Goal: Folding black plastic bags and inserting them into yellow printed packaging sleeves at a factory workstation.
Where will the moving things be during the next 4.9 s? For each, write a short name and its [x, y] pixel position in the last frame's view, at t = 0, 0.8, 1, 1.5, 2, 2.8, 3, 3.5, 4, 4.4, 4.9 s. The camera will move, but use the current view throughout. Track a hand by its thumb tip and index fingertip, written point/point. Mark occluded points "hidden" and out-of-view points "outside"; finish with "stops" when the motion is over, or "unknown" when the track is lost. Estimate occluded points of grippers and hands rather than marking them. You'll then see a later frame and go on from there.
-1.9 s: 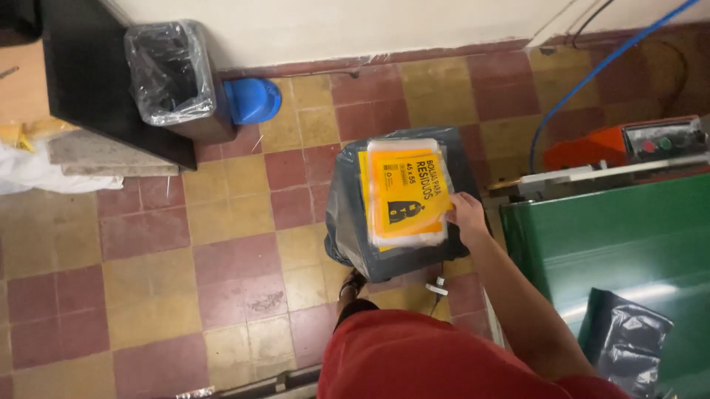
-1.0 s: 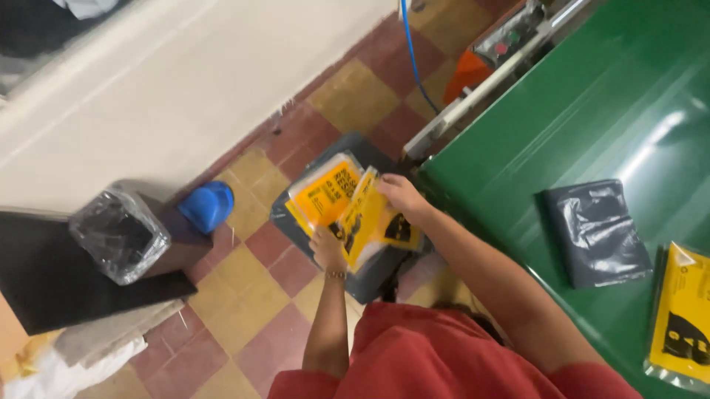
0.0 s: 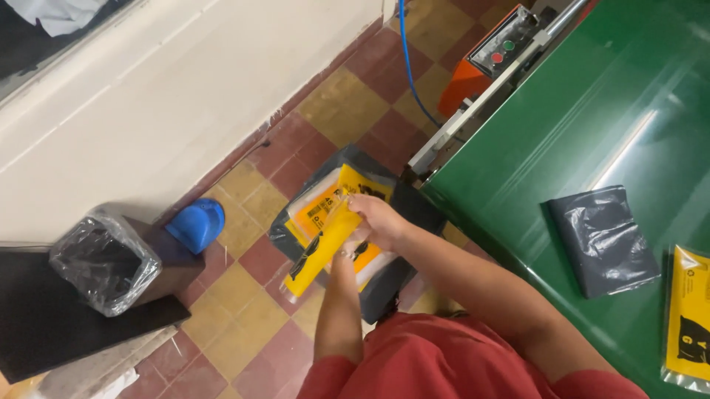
yellow printed packaging sleeve: [322, 246] [526, 200] [536, 191] [551, 186] [557, 185] [550, 177] [563, 184] [585, 181] [569, 182] [564, 253] outside
yellow printed packaging sleeve: [364, 191] [337, 248] [336, 240] [336, 240] [336, 240] [336, 240] [336, 240] [336, 240] [336, 240] hidden hidden
folded black plastic bags: [605, 241] [605, 241] [605, 241] [595, 242] [630, 252] [611, 284] [589, 285] [557, 277] [565, 267] hidden hidden
left hand: [342, 208]/[329, 206] [341, 202]/[308, 188] [438, 211]/[434, 193] [551, 259]/[554, 230] [561, 245]/[566, 225] [559, 224]/[554, 222] [581, 236]/[575, 219] [602, 231]/[599, 231] [520, 220]/[514, 220] [502, 286]/[503, 281] outside
right hand: [345, 202]/[337, 201] [597, 209]/[595, 216] [602, 208]/[604, 215] [598, 258]/[631, 259] [647, 247]/[643, 248] [634, 297]/[631, 274] [607, 289]/[603, 262] [578, 254]/[575, 244] [606, 237]/[599, 241] [618, 316]/[615, 321] outside

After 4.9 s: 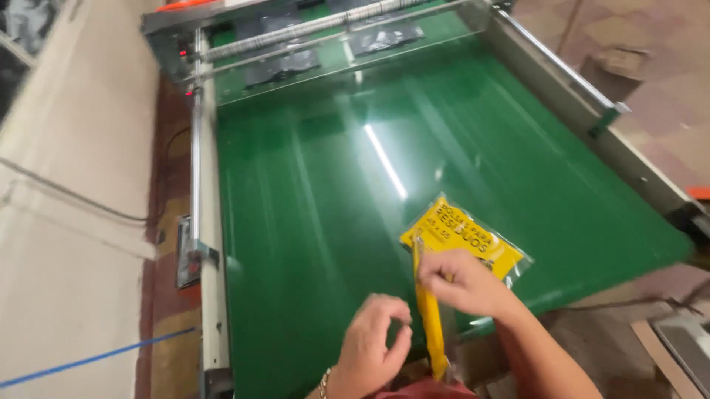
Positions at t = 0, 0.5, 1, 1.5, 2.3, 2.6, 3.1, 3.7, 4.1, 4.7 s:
yellow printed packaging sleeve: [429, 310] outside outside outside outside outside outside outside outside outside
left hand: [407, 327]/[409, 315] [512, 379]/[507, 380] outside outside outside outside outside outside outside outside
right hand: [431, 279]/[434, 288] outside outside outside outside outside outside outside outside outside

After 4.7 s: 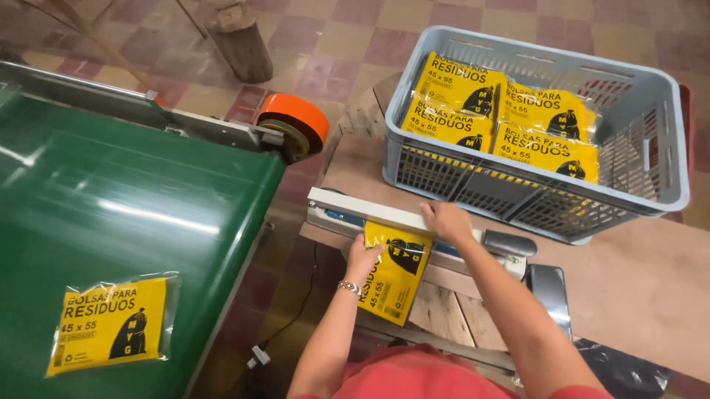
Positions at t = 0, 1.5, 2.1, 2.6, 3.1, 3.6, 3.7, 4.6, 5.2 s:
yellow printed packaging sleeve: [393, 273] [250, 296] [339, 290] [577, 134] [546, 118] stops
yellow printed pack of bags: [111, 325] [111, 325] [147, 309] [239, 313] [372, 319] [401, 298] [398, 298] [387, 281] [386, 277]
left hand: [387, 247]/[379, 240] [170, 311]/[174, 297] [153, 283]/[158, 288] unknown
right hand: [420, 203]/[428, 212] [256, 309]/[257, 298] [349, 287]/[348, 283] [587, 145]/[607, 144] [560, 174]/[563, 170] [431, 284]/[432, 283] [429, 276]/[428, 278] [413, 221]/[421, 218] [416, 215]/[423, 223]

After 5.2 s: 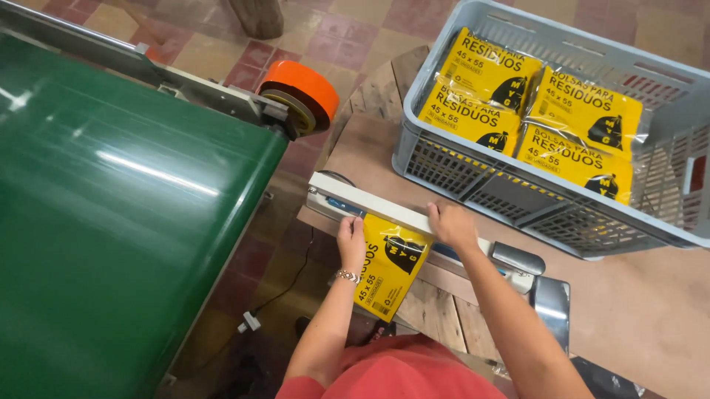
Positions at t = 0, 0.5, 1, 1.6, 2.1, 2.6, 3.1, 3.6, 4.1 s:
yellow printed pack of bags: [389, 266] [391, 265] [391, 266] [387, 267] [397, 272] [398, 295] [401, 268] [512, 78] [477, 116]
white heat sealer lever: [425, 223] [425, 221] [424, 222] [428, 226] [450, 241] [456, 286] stops
left hand: [360, 219]/[363, 222] [382, 232]/[373, 228] [385, 243]/[375, 229] [386, 240]/[374, 226] [387, 252]/[378, 236] [387, 283]/[377, 262] [358, 295]/[341, 269] [320, 314]/[309, 295] [324, 320]/[312, 304]
right hand: [428, 205]/[435, 213] [431, 205]/[434, 215] [430, 206]/[433, 216] [429, 204]/[433, 212] [425, 197]/[428, 196] [403, 272]/[420, 277] [449, 258]/[443, 231] [541, 86]/[550, 69] [472, 123]/[461, 120]

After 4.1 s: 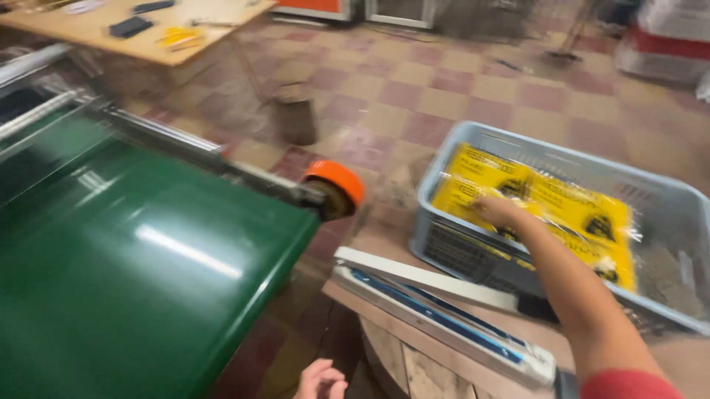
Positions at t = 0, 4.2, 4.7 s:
left hand: [339, 380]/[329, 362] outside outside
right hand: [475, 210]/[466, 208] [133, 391]/[133, 379] outside/[82, 390]

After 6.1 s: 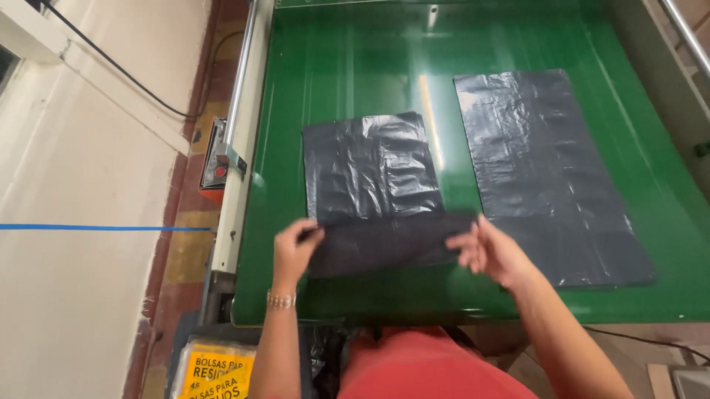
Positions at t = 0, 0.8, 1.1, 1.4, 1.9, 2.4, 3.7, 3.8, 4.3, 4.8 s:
stack of black plastic bags: [375, 199] [377, 196] [379, 193] [382, 216] [383, 219] [382, 228] [372, 241] stops
stack of black plastic bags: [546, 177] [546, 177] [546, 177] [546, 177] [546, 177] [546, 177] [546, 177] [546, 177] [614, 180] [662, 164]
left hand: [323, 234]/[318, 228] [321, 197]/[318, 196] [320, 198]/[317, 198] [315, 197]/[313, 197] [325, 197]/[325, 188] [376, 235]/[356, 204] [327, 235]/[321, 238] [326, 238]/[313, 226] [534, 318]/[533, 276] [507, 276]/[511, 265]
right hand: [480, 221]/[465, 239] [407, 145]/[435, 129] [402, 129]/[411, 123] [433, 188]/[428, 180] [438, 208]/[427, 201] [383, 221]/[398, 190] [472, 259]/[465, 253] [550, 254]/[550, 248] [597, 256]/[617, 260] [640, 227]/[643, 200]

